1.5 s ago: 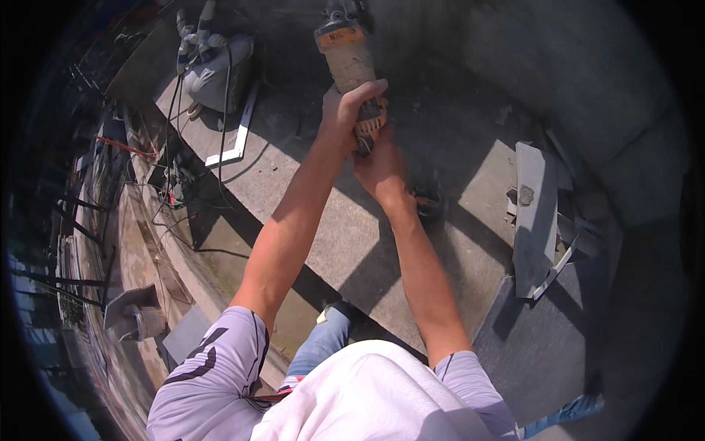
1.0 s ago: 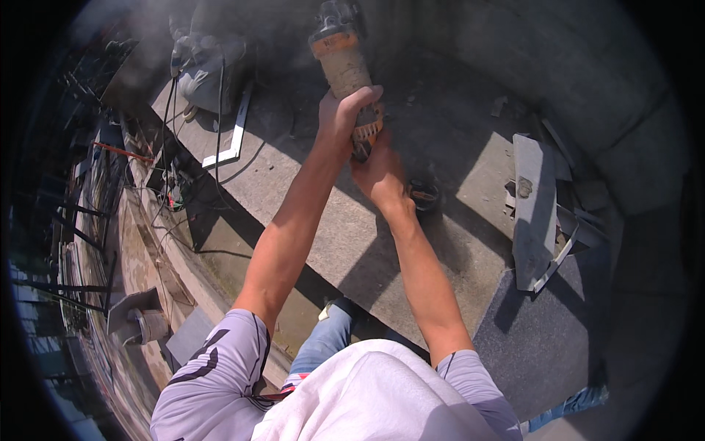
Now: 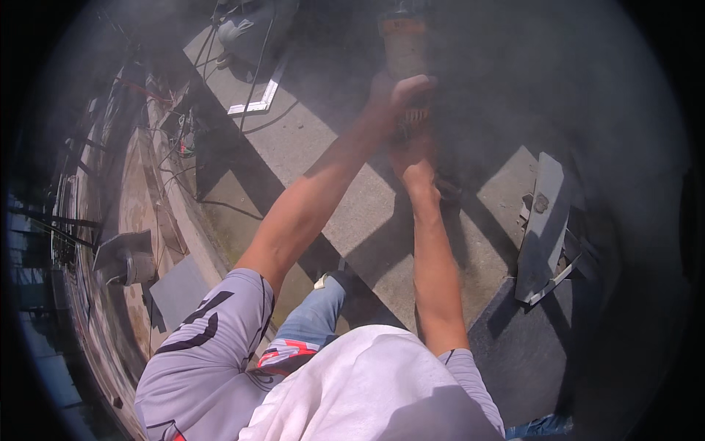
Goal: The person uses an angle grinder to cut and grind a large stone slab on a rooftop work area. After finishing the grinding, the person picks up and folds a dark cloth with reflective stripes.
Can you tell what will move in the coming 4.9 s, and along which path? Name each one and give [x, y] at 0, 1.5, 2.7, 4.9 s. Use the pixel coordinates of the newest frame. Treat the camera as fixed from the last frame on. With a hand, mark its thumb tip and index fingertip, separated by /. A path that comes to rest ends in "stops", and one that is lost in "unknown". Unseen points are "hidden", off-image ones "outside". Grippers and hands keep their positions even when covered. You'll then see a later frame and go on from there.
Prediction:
orange angle grinder: [407, 66] [412, 136] [458, 133] hidden
left hand: [430, 81]/[426, 76] [360, 195]/[364, 180] [275, 296]/[276, 279] unknown
right hand: [393, 132]/[409, 119] [390, 182]/[398, 194] [437, 171]/[435, 184] [441, 129]/[437, 127]

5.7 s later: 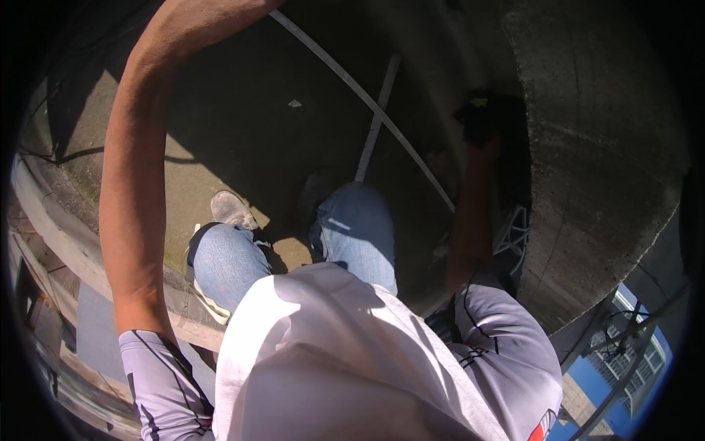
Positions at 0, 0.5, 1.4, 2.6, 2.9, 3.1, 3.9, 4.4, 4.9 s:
navy cloth with reflective stripes: [485, 119] [292, 172] outside hidden hidden hidden hidden hidden hidden
left hand: outside [269, 155]/[272, 151] unknown
right hand: [496, 126]/[487, 116] [293, 205]/[302, 176] unknown

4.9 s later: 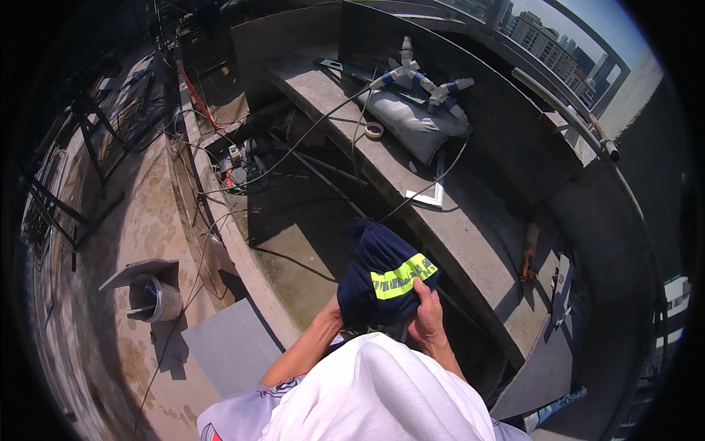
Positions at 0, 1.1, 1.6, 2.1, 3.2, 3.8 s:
navy cloth with reflective stripes: [381, 276] [352, 264] [376, 262] [369, 285] [348, 305] [354, 313]
left hand: [378, 286]/[386, 271] [336, 268]/[342, 248] [338, 264]/[357, 255] [358, 292]/[362, 270] [348, 296]/[348, 283] [357, 315]/[363, 305]
right hand: [418, 279]/[408, 268] [394, 278]/[379, 259] [420, 269]/[411, 258] [391, 303]/[388, 281] [393, 273]/[356, 267] [372, 294]/[369, 285]

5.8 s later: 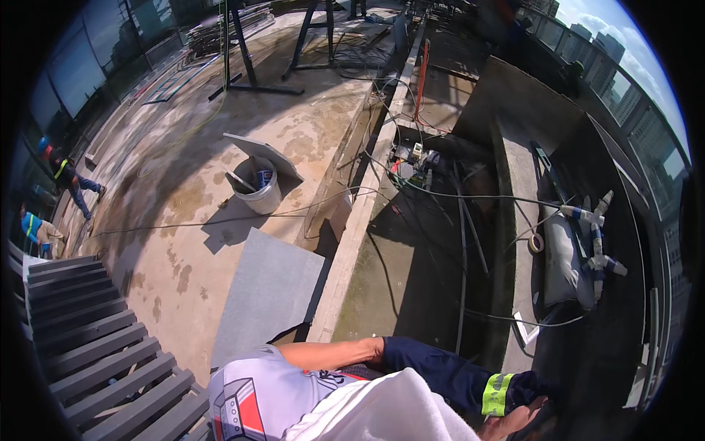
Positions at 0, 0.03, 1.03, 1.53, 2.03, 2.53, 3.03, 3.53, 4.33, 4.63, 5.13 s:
navy cloth with reflective stripes: [463, 380] [467, 386] [395, 393] [421, 394] [404, 419] [411, 412] [417, 405] [424, 398] [542, 439] outside outside
black smartphone: hidden hidden [467, 349] [436, 354] [478, 345] [512, 356] [516, 355] hidden hidden hidden hidden
left hand: [416, 374]/[431, 371] [414, 377]/[429, 376] [446, 354]/[457, 335] [429, 362]/[437, 357] [470, 348]/[477, 344] [509, 353]/[518, 349] [512, 351]/[520, 348] [479, 358]/[479, 354] [575, 414]/[589, 397] [546, 401]/[553, 393] [522, 439]/outside
right hand: [537, 394]/[532, 383] [547, 402]/[542, 391] [440, 347]/[436, 344] [412, 422]/[413, 422] [381, 430]/[381, 435] [390, 426]/[389, 432] [397, 424]/[397, 432] [404, 417]/[404, 425] [575, 432]/[567, 424] outside outside

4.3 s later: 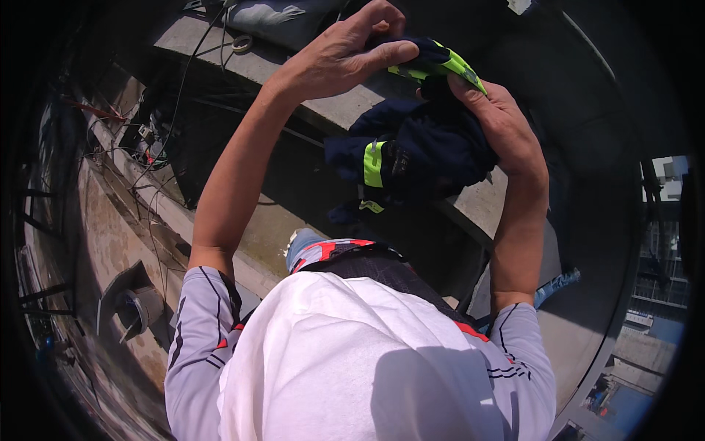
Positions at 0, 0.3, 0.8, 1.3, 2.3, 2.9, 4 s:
navy cloth with reflective stripes: [424, 138] [456, 170] [380, 243] [432, 322] [455, 368] [428, 355] [414, 344]
left hand: [409, 67]/[399, 34] [331, 118]/[340, 96] [387, 176]/[415, 166] [461, 303]/[488, 296] [479, 346]/[485, 339] [431, 338]/[432, 334] [422, 333]/[432, 326]
right hand: [453, 79]/[432, 85] [517, 113]/[492, 100] [411, 255]/[395, 267] [451, 317]/[471, 316] [472, 360]/[480, 356] [424, 356]/[433, 347] [421, 346]/[424, 340]

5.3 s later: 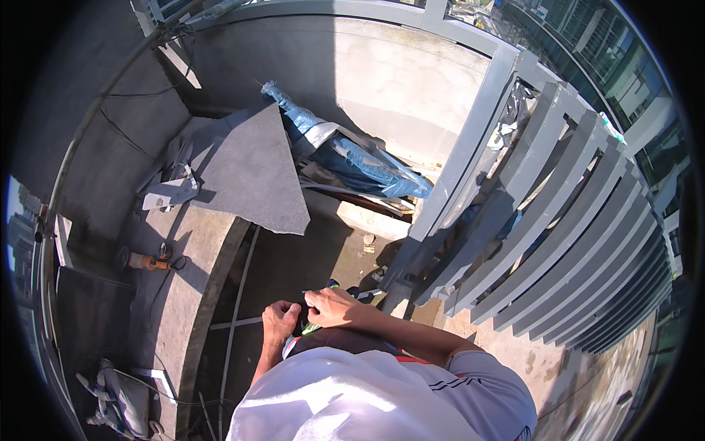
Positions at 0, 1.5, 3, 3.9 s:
navy cloth with reflective stripes: [314, 318] [235, 388] [187, 440] outside
left hand: [296, 307]/[293, 309] [213, 389]/[211, 385] outside outside
right hand: [311, 311]/[315, 304] [222, 371]/[220, 366] [177, 440]/[174, 438] outside

